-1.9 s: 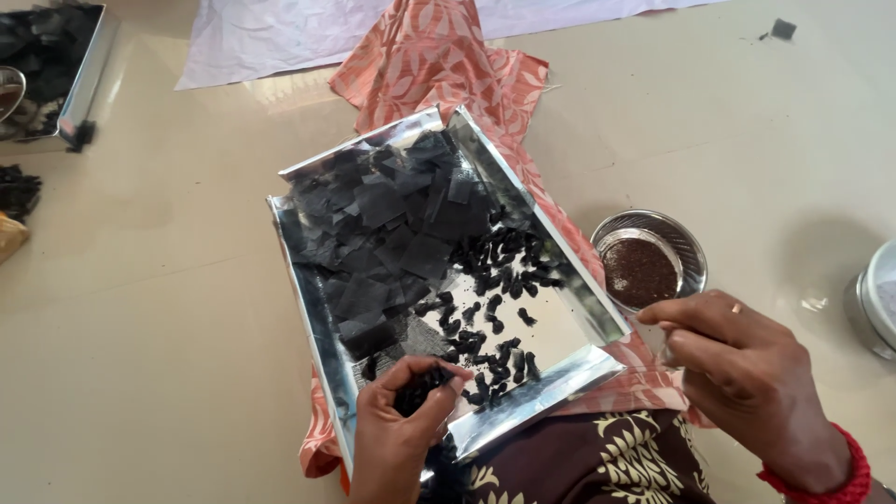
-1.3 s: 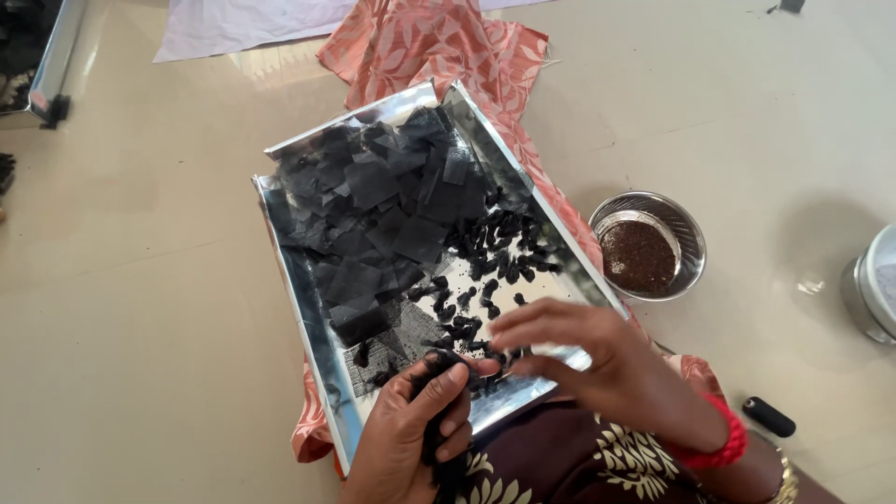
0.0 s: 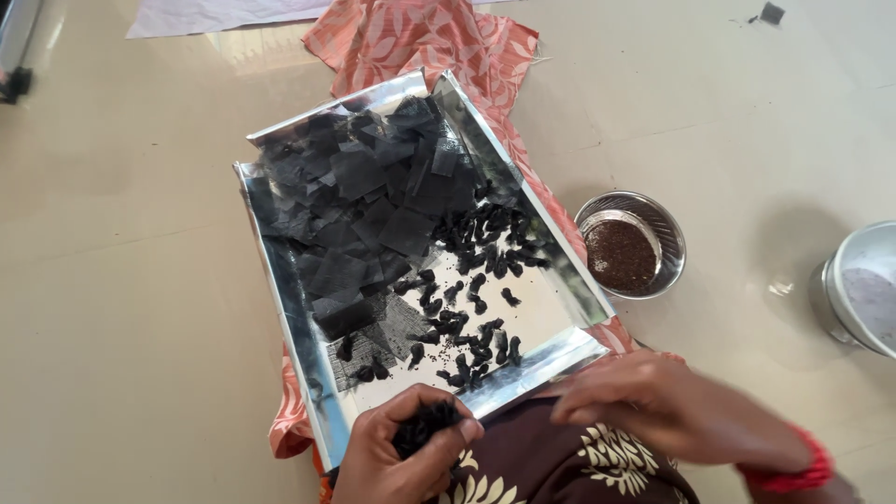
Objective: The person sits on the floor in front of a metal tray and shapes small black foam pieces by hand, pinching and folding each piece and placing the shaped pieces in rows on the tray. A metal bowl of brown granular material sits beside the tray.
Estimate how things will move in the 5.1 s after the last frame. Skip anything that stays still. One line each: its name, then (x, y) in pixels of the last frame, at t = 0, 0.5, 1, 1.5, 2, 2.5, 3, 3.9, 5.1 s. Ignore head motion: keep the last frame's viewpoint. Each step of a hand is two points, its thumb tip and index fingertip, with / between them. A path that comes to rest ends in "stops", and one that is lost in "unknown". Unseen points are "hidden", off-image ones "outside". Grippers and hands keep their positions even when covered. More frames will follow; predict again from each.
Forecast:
bunch of tied black pieces (garland): (424, 426) (471, 439) (415, 378) (415, 375) (410, 373) (411, 375) (421, 379) (443, 380) (454, 391)
small folded black piece: (510, 297) (498, 295) (471, 333) (449, 344) (446, 355) (453, 362) hidden hidden hidden
left hand: (474, 434)/(467, 430) (510, 448)/(510, 445) (454, 365)/(462, 365) (450, 356)/(457, 352) (441, 366)/(439, 362) (443, 370)/(445, 371) (457, 378)/(452, 384) (477, 376)/(472, 380) (483, 380)/(485, 376)
right hand: (585, 423)/(563, 421) (552, 303)/(500, 296) (493, 340)/(481, 330) (473, 366)/(462, 355) (478, 372)/(465, 373) (461, 393)/(441, 364) (509, 365)/(499, 374) (534, 347)/(532, 378) (545, 344)/(530, 358)

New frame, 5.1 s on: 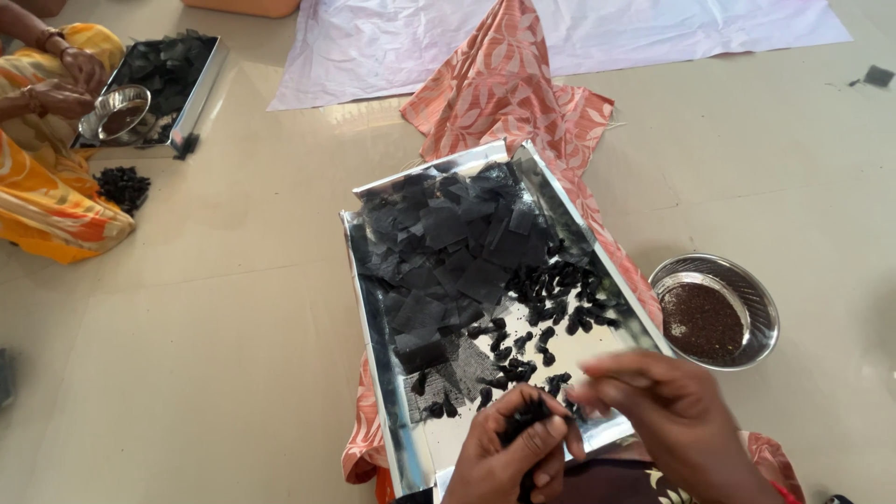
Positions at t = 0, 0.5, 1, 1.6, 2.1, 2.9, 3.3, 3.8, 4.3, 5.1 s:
bunch of tied black pieces (garland): (524, 424) (510, 407) (483, 400) (491, 406) (486, 408) (486, 406) (478, 423) (457, 428) outside (482, 425)
small folded black piece: hidden hidden (585, 397) (585, 397) (585, 397) (585, 397) (585, 397) (585, 397) (585, 397) (567, 388)
left hand: (551, 416)/(554, 413) (527, 392)/(538, 384) (506, 384)/(514, 392) (503, 395)/(524, 385) (518, 404)/(523, 392) (506, 398)/(516, 392) (508, 416)/(511, 410) (496, 418)/(493, 412) outside (513, 409)/(520, 411)
right hand: (614, 387)/(599, 400) (555, 472)/(525, 408) (736, 391)/(727, 378) (558, 448)/(512, 384) (585, 444)/(574, 451) (555, 445)/(510, 413) (658, 367)/(647, 363) (758, 400)/(764, 394) (596, 429)/(573, 387) (587, 399)/(565, 388)

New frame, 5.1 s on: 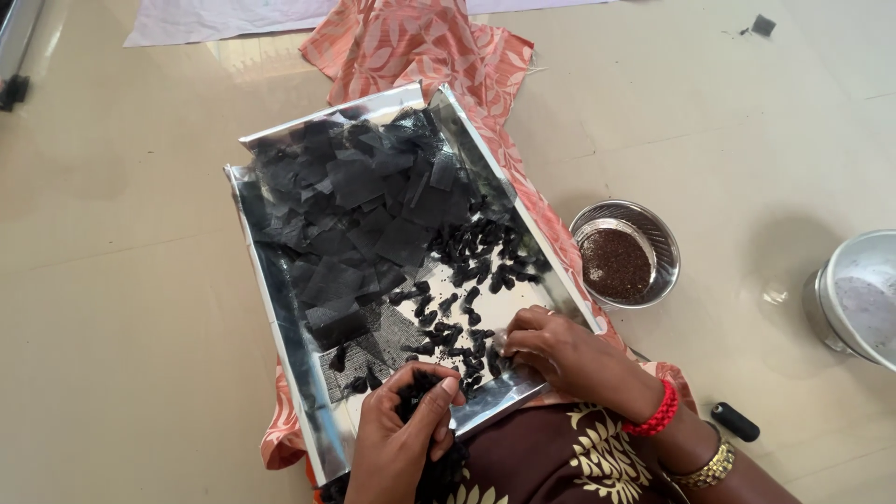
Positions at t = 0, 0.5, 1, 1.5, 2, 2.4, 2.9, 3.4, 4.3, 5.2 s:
small folded black piece: (505, 356) (472, 365) (453, 361) (458, 385) (466, 379) (463, 383) hidden hidden hidden hidden
left hand: (451, 380)/(458, 381) (461, 380)/(468, 371) (451, 374)/(453, 367) (443, 376)/(441, 372) (457, 383)/(457, 372) (451, 378)/(451, 380) (459, 383)/(463, 368) (456, 388)/(453, 379) (460, 394)/(464, 392) (427, 380)/(436, 375)
right hand: (523, 361)/(502, 352) (491, 377)/(491, 366) (474, 385)/(464, 366) (477, 383)/(458, 350) (472, 431)/(468, 436) (505, 347)/(497, 350) (499, 351)/(480, 335) (480, 372)/(449, 325) (575, 348)/(539, 308) (482, 418)/(432, 376)

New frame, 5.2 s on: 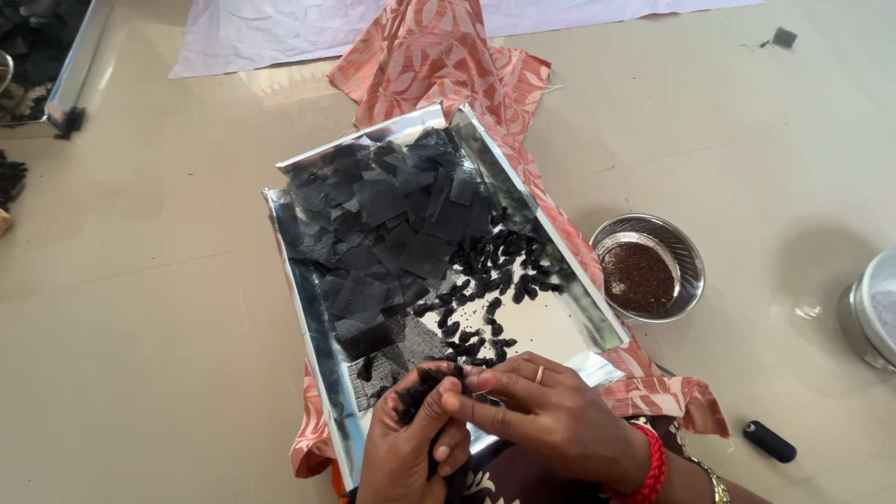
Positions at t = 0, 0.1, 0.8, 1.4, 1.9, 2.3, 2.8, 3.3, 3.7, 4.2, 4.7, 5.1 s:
bunch of tied black pieces (garland): (424, 395) (425, 404) (496, 501) (496, 467) (437, 416) (448, 422) (433, 407) (416, 396) (424, 400) (412, 391) (416, 391) (434, 402)
small folded black piece: hidden hidden hidden (498, 371) (498, 371) (495, 366) (471, 369) (463, 385) (471, 391) (464, 385) (468, 382) (474, 383)
left hand: (445, 384)/(453, 379) (450, 390)/(463, 382) outside (531, 475)/(540, 472) (468, 400)/(478, 402) (483, 416)/(488, 416) (471, 389)/(473, 375) (447, 379)/(448, 377) (461, 393)/(458, 394) (440, 380)/(444, 371) (443, 377)/(449, 368) (464, 394)/(465, 394)
right hand: (500, 422)/(450, 379) (512, 421)/(469, 407) (620, 360)/(592, 322) (513, 361)/(510, 357) (510, 358)/(506, 353) (504, 376)/(502, 364) (485, 375)/(482, 371) (484, 393)/(462, 353) (494, 369)/(490, 387) (486, 415)/(478, 427) (496, 448)/(464, 454) (507, 371)/(483, 358)

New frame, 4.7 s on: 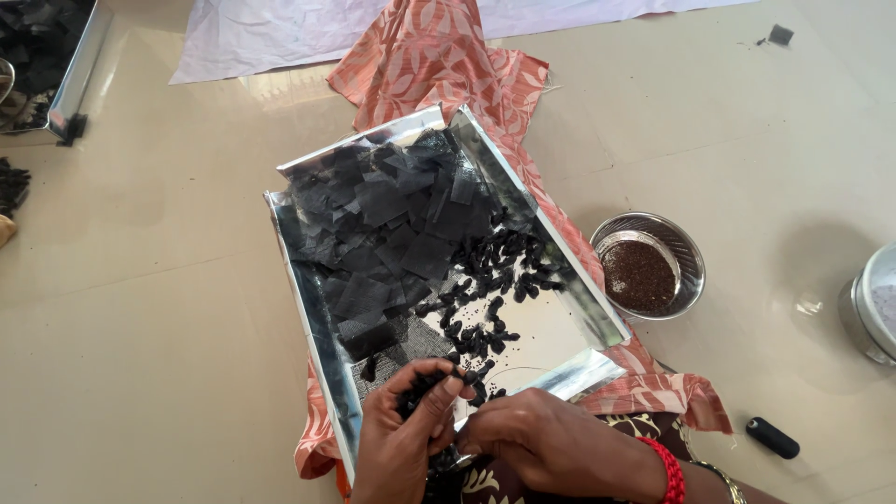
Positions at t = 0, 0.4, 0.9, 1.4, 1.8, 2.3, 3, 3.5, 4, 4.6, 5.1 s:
bunch of tied black pieces (garland): (423, 393) (441, 404) (436, 401) (445, 412) (443, 403) (442, 403) (444, 400) (440, 403) (427, 408) (436, 412) (427, 404)
left hand: (450, 380)/(455, 370) (470, 396)/(472, 396) (467, 387)/(467, 386) (471, 400)/(471, 393) (468, 393)/(471, 390) (471, 393)/(474, 383) (466, 386)/(478, 375) (472, 390)/(476, 383) (459, 399)/(467, 392) (472, 402)/(464, 397) (456, 388)/(469, 382)
right hand: (503, 449)/(471, 455) (512, 373)/(488, 360) (525, 367)/(515, 367) (514, 378)/(486, 367) (522, 371)/(519, 392) (503, 406)/(466, 359) (510, 439)/(471, 409) (518, 409)/(483, 392) (659, 345)/(655, 341) (563, 411)/(528, 394) (496, 408)/(460, 369)

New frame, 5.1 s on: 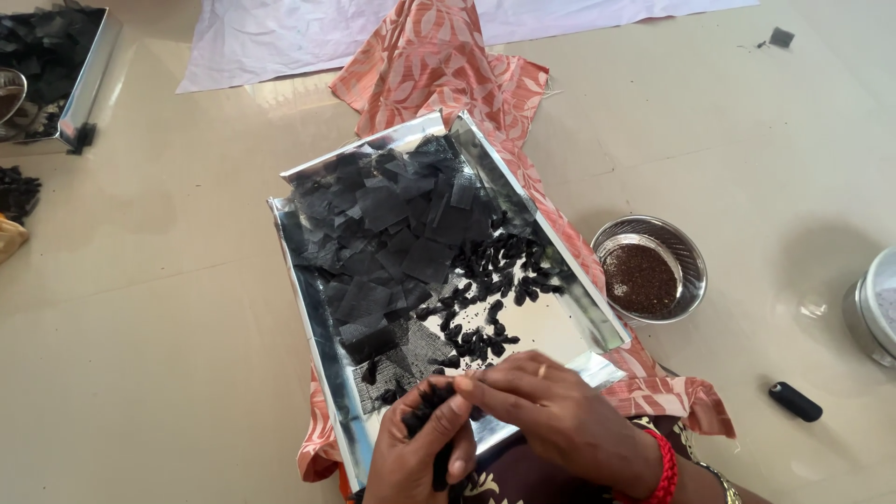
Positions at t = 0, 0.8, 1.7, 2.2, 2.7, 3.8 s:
bunch of tied black pieces (garland): (430, 412) (448, 419) (439, 424) (440, 420) (439, 421) (429, 423)
black thread spool: (794, 402) (794, 402) (802, 381) (816, 368) (827, 368) (827, 368)
left hand: (459, 395)/(472, 389) (479, 409)/(477, 404) (468, 410)/(470, 404) (462, 405)/(468, 397) (457, 399)/(461, 393) (454, 410)/(461, 403)
right hand: (499, 416)/(462, 377) (521, 384)/(495, 330) (529, 404)/(494, 396) (516, 408)/(496, 379) (523, 387)/(509, 364) (624, 339)/(611, 325)

